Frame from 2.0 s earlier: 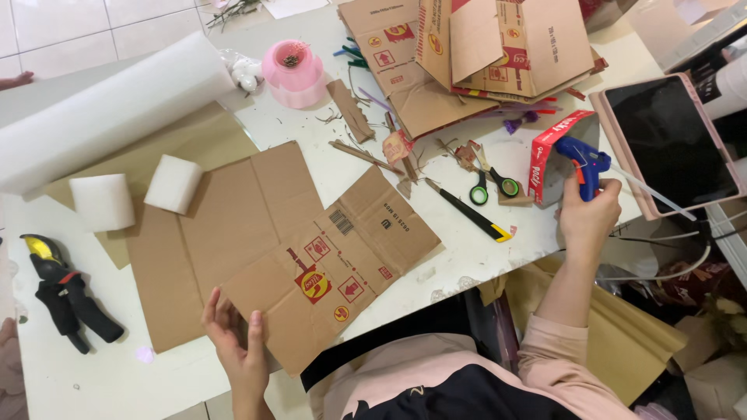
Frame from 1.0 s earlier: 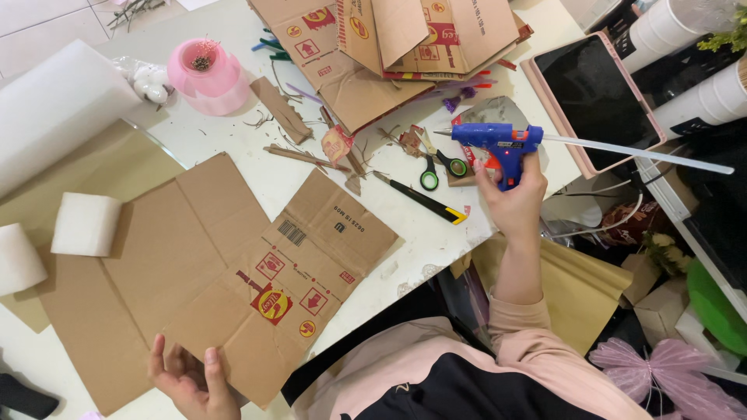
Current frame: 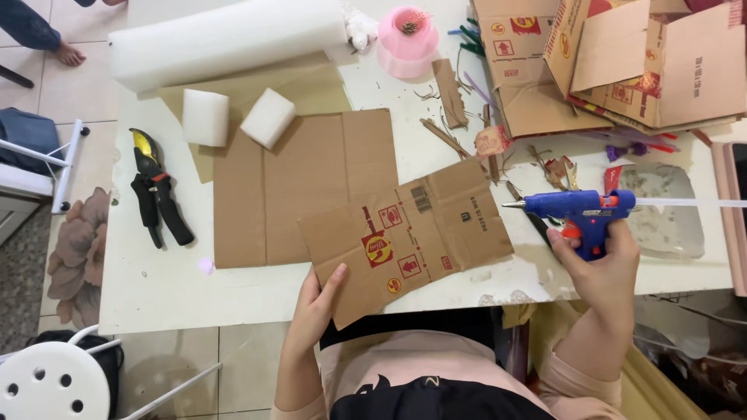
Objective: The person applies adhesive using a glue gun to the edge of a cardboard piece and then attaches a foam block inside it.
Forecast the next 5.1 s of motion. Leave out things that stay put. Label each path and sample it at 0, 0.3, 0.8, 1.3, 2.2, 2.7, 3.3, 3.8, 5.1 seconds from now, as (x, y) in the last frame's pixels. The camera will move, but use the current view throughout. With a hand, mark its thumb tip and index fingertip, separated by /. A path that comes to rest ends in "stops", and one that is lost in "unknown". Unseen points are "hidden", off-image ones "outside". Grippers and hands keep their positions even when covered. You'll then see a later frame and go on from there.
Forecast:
blue hot glue gun: (580, 209) (618, 207) (642, 217) (505, 238) (514, 234) (520, 215) (543, 210) (545, 207) (515, 219)
cardboard strip with Lay's logo and barcode: (405, 239) (382, 250) (405, 212) (427, 222) stops
left hand: (343, 272)/(346, 255) (306, 293)/(314, 263) (328, 255)/(325, 234) (376, 265)/(356, 242) (376, 267)/(361, 248) stops
right hand: (555, 238)/(579, 227) (576, 232)/(607, 217) (593, 232)/(619, 239) (482, 260)/(502, 267) (479, 256)/(503, 265) (534, 243)/(522, 234) (555, 241)/(542, 232) (552, 240)/(541, 236) (507, 240)/(511, 242)

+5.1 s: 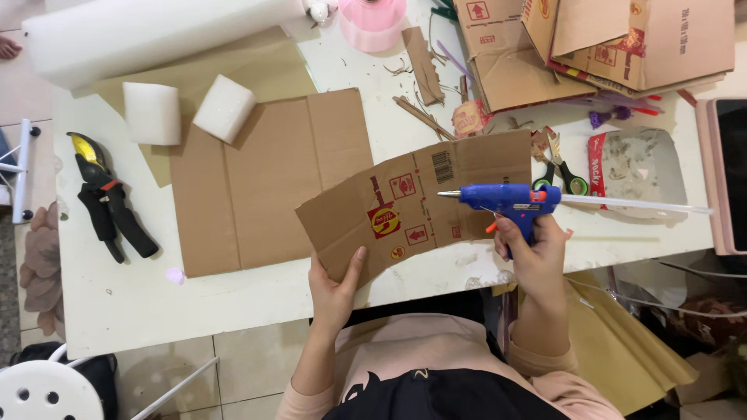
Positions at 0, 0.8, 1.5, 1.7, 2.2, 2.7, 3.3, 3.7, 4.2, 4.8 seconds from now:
blue hot glue gun: (511, 201) (540, 194) (487, 214) (476, 215) (459, 215) (436, 216) (434, 212) (425, 215) (420, 226) (420, 226)
cardboard strip with Lay's logo and barcode: (418, 203) (427, 211) (418, 204) (416, 204) (425, 206) (432, 208) (433, 210) (413, 212) stops
left hand: (366, 256)/(348, 238) (369, 259)/(355, 245) (365, 255)/(350, 238) (366, 256)/(350, 236) (370, 258)/(357, 240) (370, 258)/(362, 247) (372, 258)/(358, 238) (385, 274)/(380, 265) (499, 275)/(515, 265) (495, 270)/(501, 271)
right hand: (502, 224)/(507, 226) (538, 222)/(522, 205) (487, 238)/(467, 229) (479, 240)/(460, 237) (464, 240)/(445, 245) (438, 239)/(434, 259) (432, 232)/(415, 248) (428, 241)/(430, 217) (430, 236)/(423, 214) (449, 226)/(445, 218)

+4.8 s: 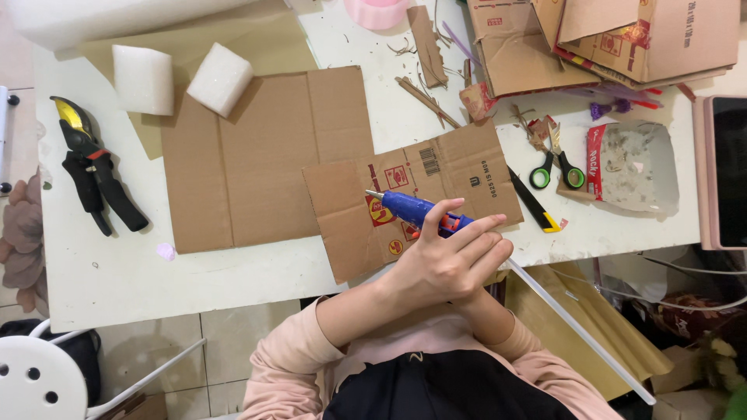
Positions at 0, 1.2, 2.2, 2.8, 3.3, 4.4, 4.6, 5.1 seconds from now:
blue hot glue gun: (418, 212) (450, 191) (439, 204) (440, 201) (415, 212) (388, 208) (389, 208) (400, 210)
cardboard strip with Lay's logo and barcode: (411, 198) (411, 198) (436, 211) (439, 211) (444, 212) (448, 215) stops
left hand: (497, 254)/(501, 257) (371, 243)/(348, 211) (341, 239)/(337, 212) (341, 244)/(337, 218) stops
right hand: (445, 214)/(441, 206) (447, 216)/(440, 228) (432, 222)/(424, 233) (430, 222)/(420, 222) (410, 226)/(406, 233) (382, 220)/(394, 235) (381, 220)/(395, 236) (392, 225)/(405, 240)

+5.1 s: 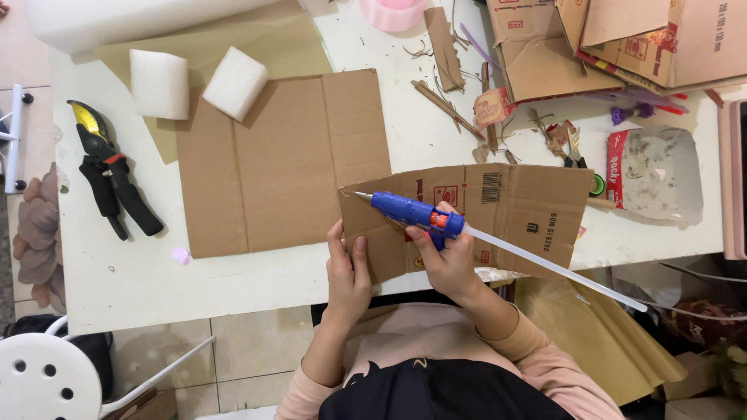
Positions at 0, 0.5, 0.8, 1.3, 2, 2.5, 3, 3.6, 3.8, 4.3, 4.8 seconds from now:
blue hot glue gun: (418, 216) (421, 213) (417, 213) (425, 215) (428, 217) (426, 212) (433, 217) (432, 219) (425, 216) (441, 216) (455, 224)
right hand: (410, 231)/(423, 246) (413, 228)/(427, 245) (409, 227)/(426, 243) (420, 230)/(435, 248) (422, 236)/(428, 245) (422, 228)/(430, 237) (426, 232)/(437, 243) (426, 233)/(433, 236) (420, 231)/(428, 237) (432, 232)/(444, 241) (447, 237)/(450, 238)

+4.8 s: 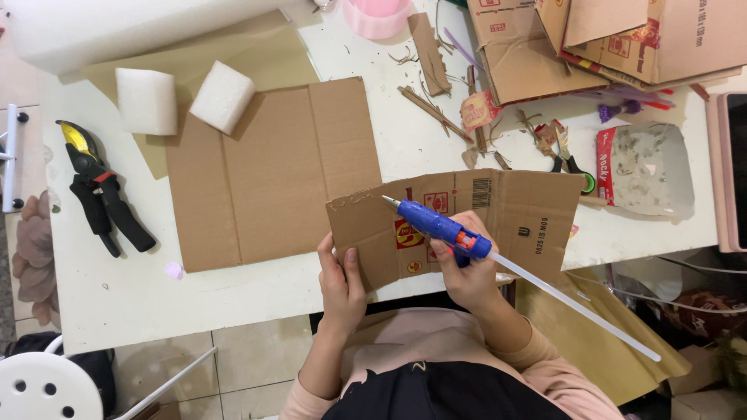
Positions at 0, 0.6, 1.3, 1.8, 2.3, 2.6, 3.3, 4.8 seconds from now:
blue hot glue gun: (442, 229) (437, 230) (416, 252) (394, 253) (416, 243) (426, 249) (435, 237) (431, 241)
right hand: (435, 243)/(439, 244) (430, 246)/(437, 249) (408, 274)/(421, 264) (387, 274)/(402, 267) (410, 261)/(424, 264) (414, 268)/(425, 259) (426, 253)/(438, 259) (421, 256)/(433, 259)

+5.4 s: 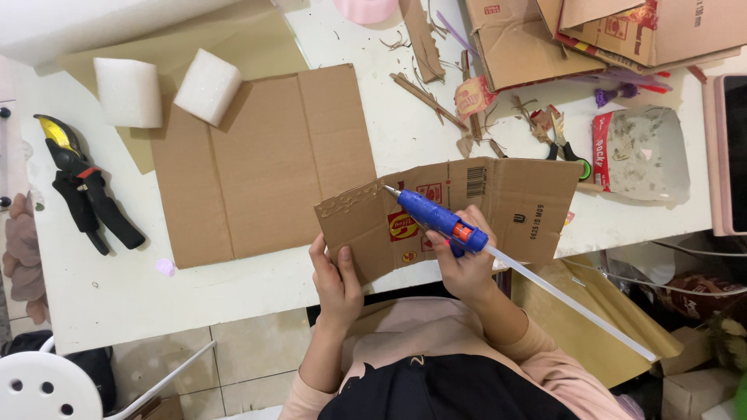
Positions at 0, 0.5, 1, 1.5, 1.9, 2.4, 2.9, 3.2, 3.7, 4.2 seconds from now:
blue hot glue gun: (441, 220) (446, 220) (454, 221) (444, 216) (447, 216) (464, 216) (473, 218) (456, 215) (465, 214) (489, 217)
right hand: (432, 237)/(446, 247) (436, 236)/(447, 239) (444, 238)/(456, 246) (436, 233)/(447, 237) (435, 230)/(449, 234) (452, 231)/(466, 239) (462, 233)/(472, 243) (446, 230)/(460, 238) (455, 228)/(467, 240) (479, 231)/(486, 239)

